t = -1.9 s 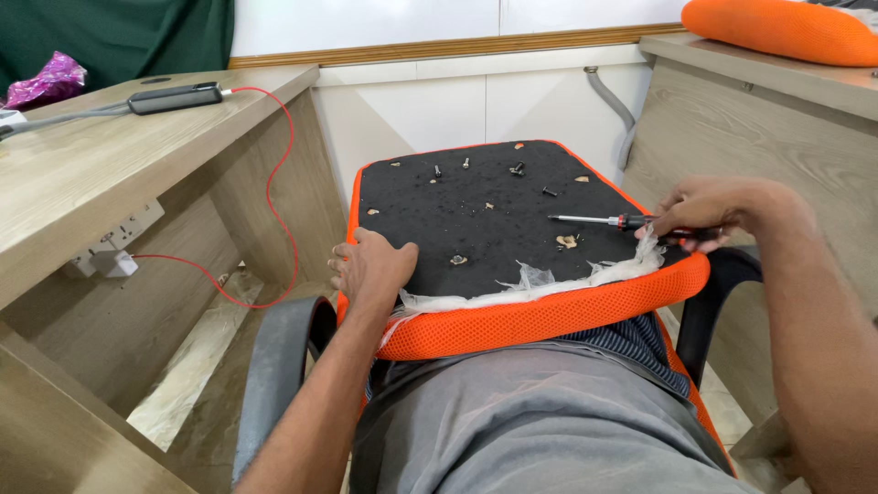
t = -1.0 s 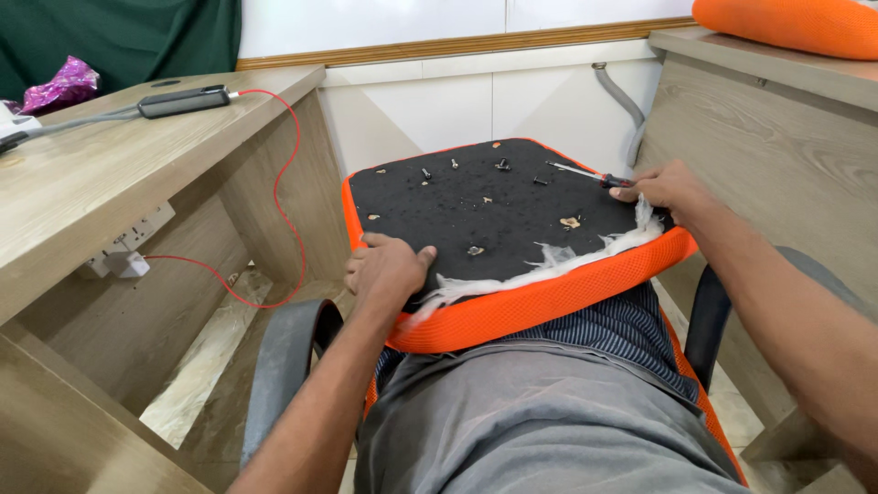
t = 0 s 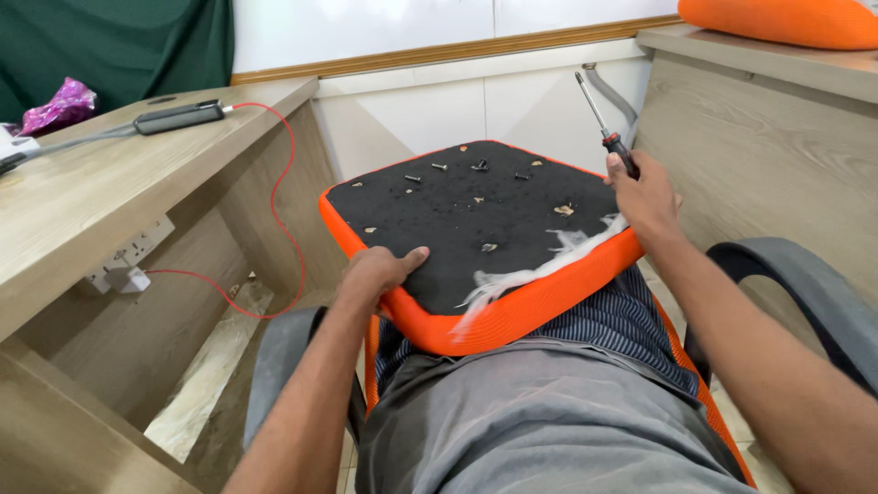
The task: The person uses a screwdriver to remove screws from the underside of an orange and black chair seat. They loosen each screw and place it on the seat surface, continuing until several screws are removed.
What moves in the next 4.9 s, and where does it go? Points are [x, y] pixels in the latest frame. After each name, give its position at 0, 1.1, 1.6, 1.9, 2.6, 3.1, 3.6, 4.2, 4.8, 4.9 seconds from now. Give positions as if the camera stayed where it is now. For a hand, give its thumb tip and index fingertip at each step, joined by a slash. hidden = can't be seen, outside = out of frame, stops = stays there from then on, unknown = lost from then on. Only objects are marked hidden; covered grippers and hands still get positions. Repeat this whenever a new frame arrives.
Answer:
orange and black chair seat: [480, 231] [487, 232] [490, 231] [490, 229] [509, 242] [513, 237] [510, 242] [503, 240] stops
red and black screwdriver: [612, 141] [572, 202] [581, 191] [580, 186] [599, 182] [603, 179] [587, 166] [522, 174] [493, 195] [491, 195]
dark metal screw: [370, 229] [370, 229] [370, 229] [370, 229] [370, 229] [370, 229] [370, 229] [370, 229] [370, 229] [477, 285]
left hand: [425, 249]/[385, 281] [367, 225]/[349, 236] [381, 248]/[373, 266] [351, 224]/[333, 241] [337, 264]/[321, 291] [351, 258]/[330, 262] [343, 264]/[328, 270] [447, 239]/[446, 218] [486, 261]/[494, 249] [485, 261]/[493, 249]
right hand: [611, 157]/[616, 173] [589, 208]/[601, 227] [587, 200]/[607, 200] [586, 197]/[609, 201] [605, 194]/[628, 196] [614, 192]/[629, 191] [593, 185]/[609, 172] [520, 135]/[531, 127] [489, 126]/[483, 131] [482, 129]/[479, 134]

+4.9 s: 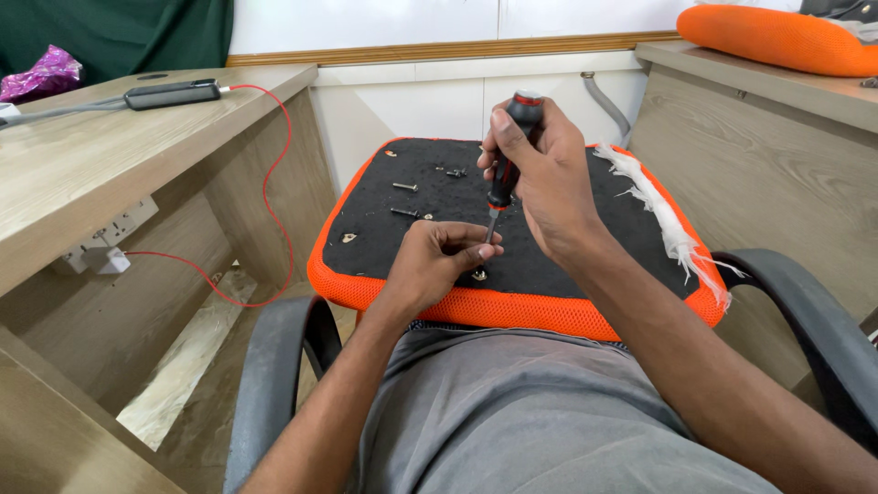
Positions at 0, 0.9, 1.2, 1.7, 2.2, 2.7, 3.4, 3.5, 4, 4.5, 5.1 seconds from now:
right hand: [500, 112]/[495, 118] [499, 125]/[495, 129] [517, 118]/[492, 124] [516, 118]/[497, 113] [508, 122]/[482, 116] [508, 121]/[508, 106] [506, 125]/[493, 119] [513, 127]/[493, 119] [494, 135]/[502, 103] [502, 134]/[498, 131] [522, 133]/[503, 118]

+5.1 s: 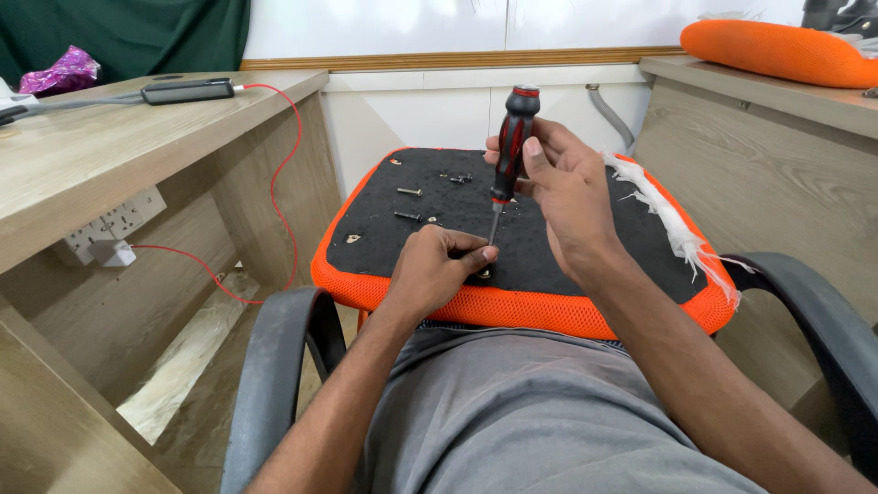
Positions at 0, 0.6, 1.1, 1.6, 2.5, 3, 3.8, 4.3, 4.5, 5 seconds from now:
right hand: [527, 138]/[509, 125] [493, 161]/[498, 138] [493, 168]/[498, 147] [493, 164]/[491, 144] [499, 164]/[500, 144] [512, 157]/[503, 140] [512, 156]/[507, 134] [516, 154]/[515, 134] [496, 160]/[506, 139] [496, 159]/[499, 142]

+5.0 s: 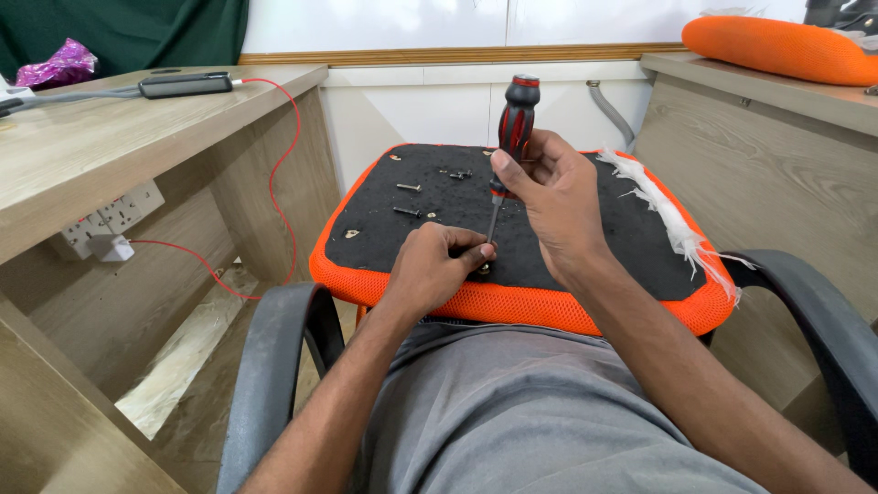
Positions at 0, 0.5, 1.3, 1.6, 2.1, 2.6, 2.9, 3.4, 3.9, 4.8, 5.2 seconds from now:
right hand: [496, 154]/[500, 137] [500, 159]/[508, 134] [504, 155]/[512, 132] [505, 151]/[506, 139] [505, 153]/[506, 139] [516, 147]/[506, 134] [506, 148]/[505, 138] [509, 145]/[509, 140] [509, 147]/[507, 136] [508, 143]/[502, 138] [520, 135]/[500, 140]

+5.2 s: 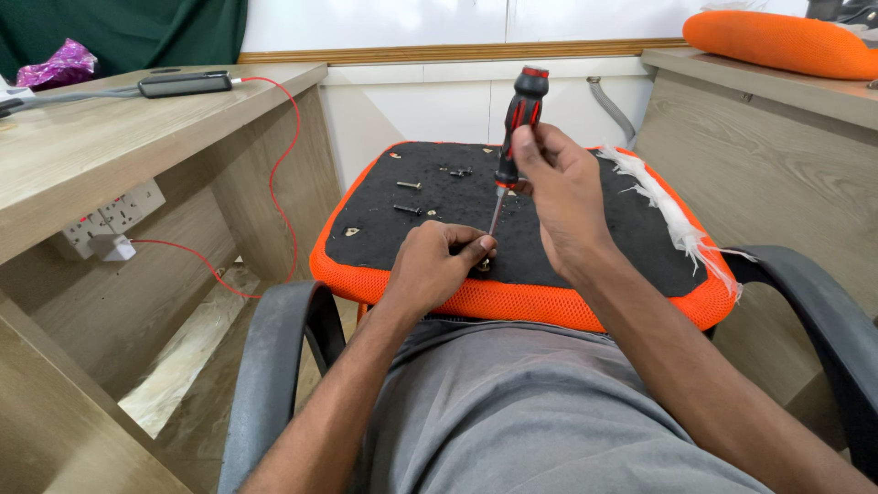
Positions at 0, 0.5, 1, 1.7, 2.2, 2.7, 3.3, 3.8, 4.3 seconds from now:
right hand: [520, 130]/[500, 135] [534, 129]/[504, 135] [519, 137]/[507, 131] [527, 137]/[513, 132] [529, 134]/[513, 137] [524, 135]/[504, 136] [522, 133]/[512, 136] [517, 140]/[517, 126] [513, 137]/[507, 131]

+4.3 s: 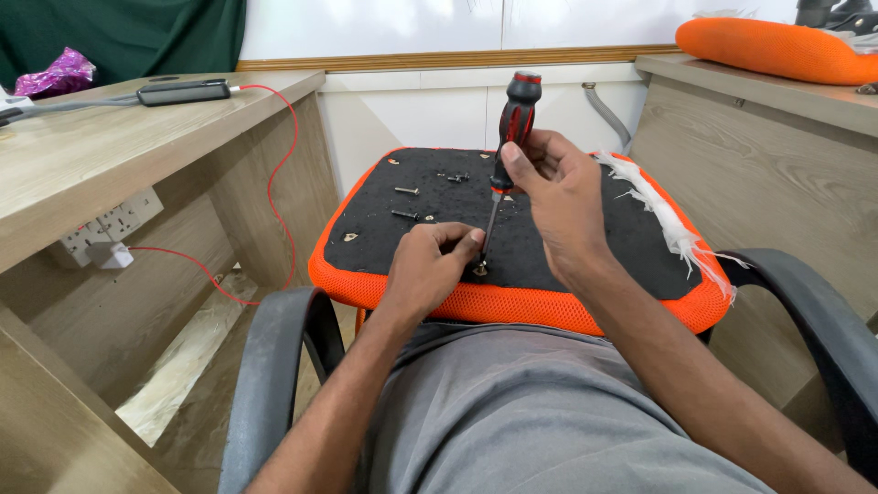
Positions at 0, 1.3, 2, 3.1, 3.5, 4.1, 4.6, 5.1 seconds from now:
left hand: [479, 232]/[479, 236] [488, 244]/[486, 242] stops
right hand: [508, 145]/[503, 139] [518, 144]/[498, 137] [515, 146]/[506, 127] [517, 143]/[507, 135] [531, 138]/[508, 129] [512, 147]/[509, 137] stops

